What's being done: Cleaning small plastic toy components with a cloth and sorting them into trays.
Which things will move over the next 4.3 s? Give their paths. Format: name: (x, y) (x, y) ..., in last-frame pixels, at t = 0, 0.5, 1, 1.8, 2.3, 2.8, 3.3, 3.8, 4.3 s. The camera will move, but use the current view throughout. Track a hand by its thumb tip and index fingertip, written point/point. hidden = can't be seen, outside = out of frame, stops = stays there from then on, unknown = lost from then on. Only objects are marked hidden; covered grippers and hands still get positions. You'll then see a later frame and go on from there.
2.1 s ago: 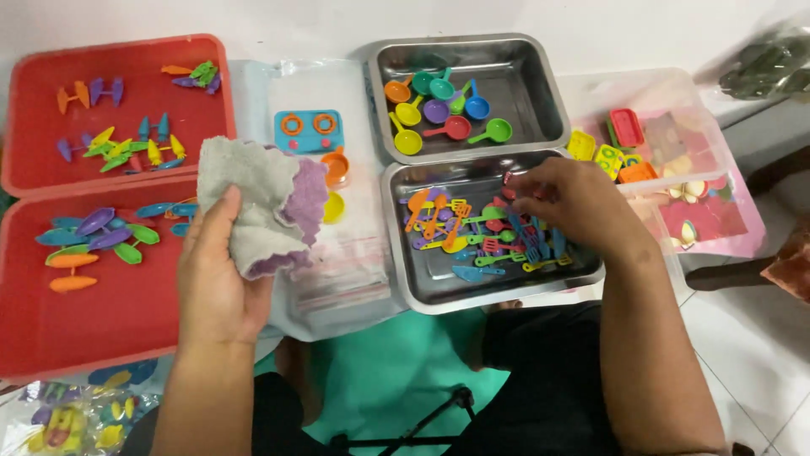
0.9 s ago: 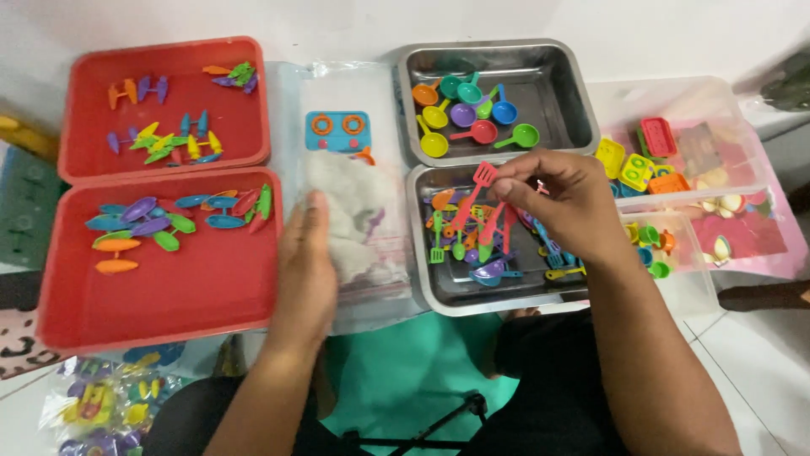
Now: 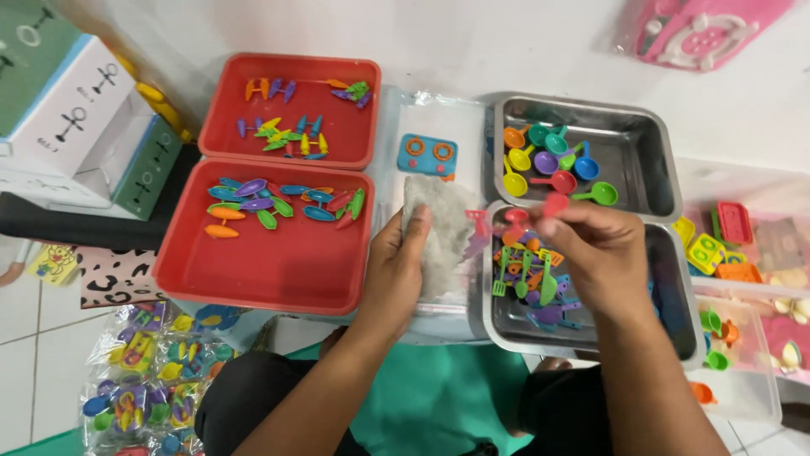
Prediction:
grey and purple cloth: (439, 234) (471, 249) (482, 280) (478, 276) (481, 278) (461, 247) (450, 242) (434, 232) (463, 237)
red toy knife, spoon and spatula set: (516, 220) (495, 264) (515, 286) (508, 287) (509, 284) (497, 267) (514, 250) (574, 227) (502, 220)
left hand: (424, 207)/(446, 219) (467, 242)/(469, 276) (488, 278)/(490, 272) (484, 276)/(483, 276) (490, 264)/(478, 283) (460, 226)/(459, 260) (420, 212)/(443, 205) (420, 223)/(436, 209) (428, 218)/(463, 223)
right hand: (538, 228)/(542, 215) (511, 257)/(511, 241) (510, 268)/(513, 242) (500, 255)/(485, 231) (498, 259)/(490, 248) (513, 262)/(512, 249) (536, 249)/(543, 235) (605, 216)/(609, 206) (524, 222)/(536, 222)

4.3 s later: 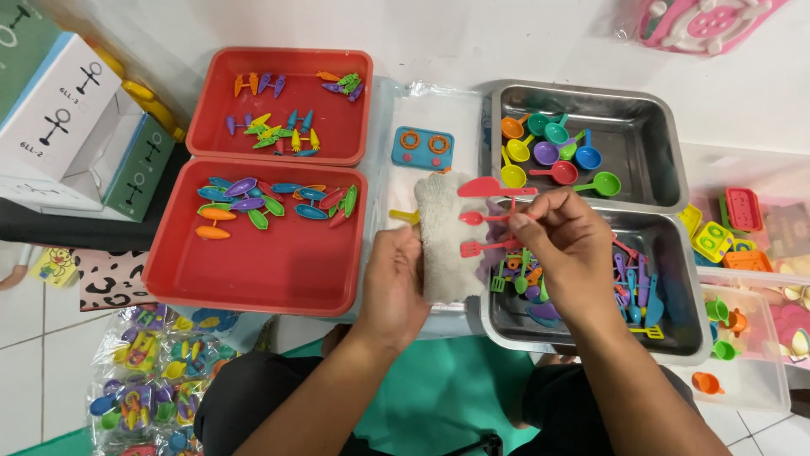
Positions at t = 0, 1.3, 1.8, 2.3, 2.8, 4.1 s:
grey and purple cloth: (451, 238) (467, 264) (454, 269) (425, 222) (458, 267) (478, 270)
red toy knife, spoon and spatula set: (494, 218) (490, 232) (486, 241) (512, 209) (497, 217) (512, 266)
left hand: (414, 219)/(451, 223) (468, 257)/(468, 246) (464, 247)/(442, 273) (410, 213)/(413, 220) (475, 245)/(457, 253) (482, 254)/(481, 276)
right hand: (516, 220)/(529, 219) (504, 244)/(520, 239) (495, 247)/(499, 237) (533, 219)/(528, 218) (505, 233)/(505, 222) (510, 250)/(507, 240)

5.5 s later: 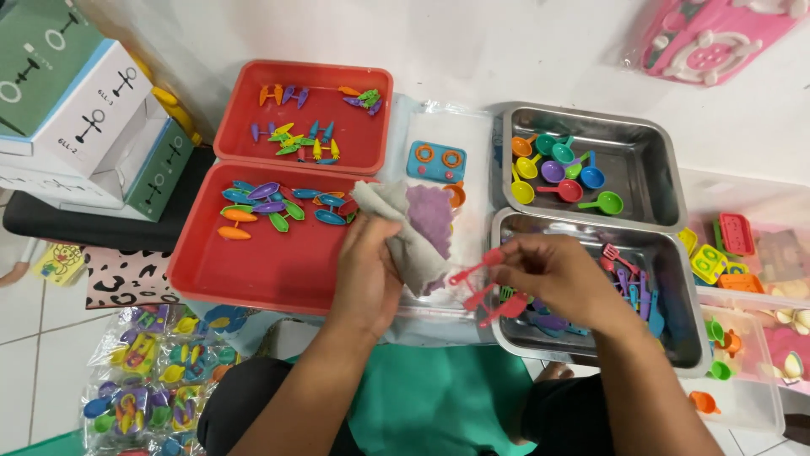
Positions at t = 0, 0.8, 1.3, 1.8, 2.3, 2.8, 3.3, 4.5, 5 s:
grey and purple cloth: (413, 232) (480, 271) (467, 263) (486, 283) (503, 300) (540, 233) (549, 224) (518, 252) (497, 241)
red toy knife, spoon and spatula set: (489, 288) (420, 194) stops
yellow toy vegetable pair: (325, 149) (325, 149) (325, 149) (325, 149) (325, 149) (325, 149) (306, 101) hidden (492, 246)
left hand: (398, 219)/(397, 208) (473, 255)/(465, 265) (491, 269)/(453, 261) (479, 278)/(471, 264) (484, 325)/(473, 296) (314, 129)/(301, 127) (299, 113)/(292, 105) (508, 250)/(506, 237) (495, 255)/(497, 240)
right hand: (504, 271)/(496, 259) (499, 256)/(531, 214) (470, 307)/(475, 251) (497, 303)/(494, 236) (519, 316)/(503, 271) (551, 236)/(537, 232) (565, 231)/(555, 217) (519, 259)/(513, 241) (516, 261)/(513, 242)

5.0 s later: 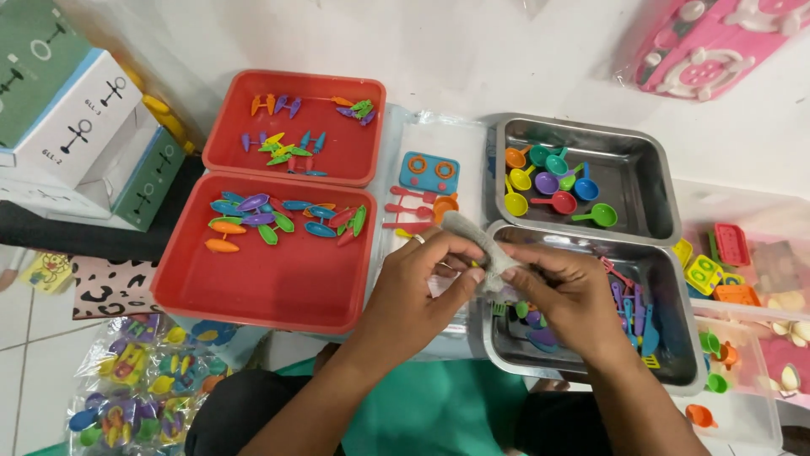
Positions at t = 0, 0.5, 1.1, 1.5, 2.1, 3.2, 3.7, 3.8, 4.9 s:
grey and purple cloth: (483, 257) (503, 272) (497, 288) (503, 288) (505, 238) (519, 263) (506, 272) (507, 281) (533, 233)
yellow toy vegetable pair: (476, 265) (481, 275) (485, 285) (489, 293) (479, 258) (512, 246) (488, 244) (483, 247) hidden
left hand: (478, 275)/(481, 259) (486, 284)/(493, 265) (481, 283)/(496, 266) (472, 281)/(486, 267) (474, 280)/(471, 264) (449, 245)/(453, 225) (487, 273)/(485, 237) (487, 274)/(485, 242) (446, 236)/(436, 205)
right hand: (502, 278)/(500, 259) (494, 286)/(500, 274) (498, 298)/(504, 293) (509, 279)/(502, 294) (542, 246)/(517, 235) (530, 242)/(523, 244) (506, 256)/(506, 261) (502, 262)/(508, 272) (573, 221)/(556, 222)

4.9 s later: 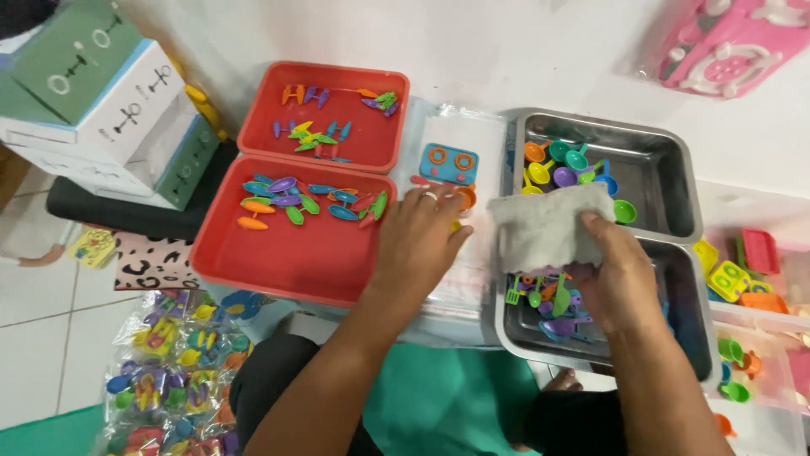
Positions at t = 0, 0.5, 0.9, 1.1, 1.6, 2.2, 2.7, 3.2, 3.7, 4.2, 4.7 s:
grey and purple cloth: (552, 229) (573, 221) (555, 229) (558, 226) (507, 230) (520, 259) (530, 265) (520, 272) (529, 229) (522, 258) (517, 250)
blue toy fish pair: (343, 205) (343, 205) (337, 195) (326, 184) (496, 242) (495, 258) (511, 257) (497, 256) (475, 218) (515, 228) (509, 231)
left hand: (465, 228)/(457, 197) (327, 222)/(334, 197) (338, 206)/(333, 198) (332, 191)/(319, 180) (503, 261)/(494, 244) (492, 270)/(505, 247) (490, 281)/(511, 250) (501, 274)/(503, 257) (472, 240)/(469, 224) (482, 242)/(481, 214) (474, 237)/(475, 217)
right hand: (592, 217)/(575, 220) (589, 224)/(583, 212) (571, 233)/(564, 216) (575, 230)/(570, 214) (578, 263)/(515, 245) (522, 254)/(509, 262) (531, 250)/(520, 268) (511, 269)/(521, 262) (559, 231)/(538, 226) (527, 250)/(543, 240) (524, 241)/(526, 241)

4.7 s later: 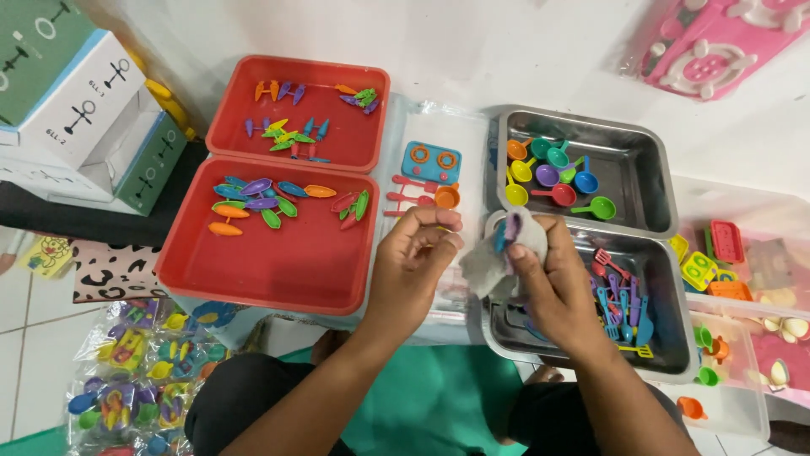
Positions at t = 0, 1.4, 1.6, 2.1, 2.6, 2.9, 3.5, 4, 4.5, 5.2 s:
grey and purple cloth: (506, 255) (519, 228) (557, 223) (562, 232) (540, 106) (498, 122) stops
blue toy fish pair: (500, 237) (476, 223) (452, 231) (416, 231) (380, 232) (380, 232) (380, 232) (380, 232) hidden hidden
clear plastic zip bag: (439, 279) (439, 279) (439, 279) (439, 279) (439, 279) (439, 279) (439, 279) (427, 267) (440, 254) (437, 245)
left hand: (461, 241)/(461, 220) (463, 220)/(468, 192) (439, 216)/(451, 202) (457, 236)/(450, 202) (433, 280)/(439, 275) (437, 301)/(441, 298) (398, 244)/(419, 232) (386, 245)/(426, 226) (430, 233)/(431, 229) (407, 234)/(416, 221)
right hand: (512, 244)/(513, 242) (557, 216)/(534, 213) (627, 207)/(578, 200) (608, 209)/(588, 215) (574, 88)/(573, 78) (468, 192)/(466, 162) (450, 238)/(443, 216) (449, 250)/(445, 246) (458, 231)/(451, 228) (450, 210)/(439, 210)

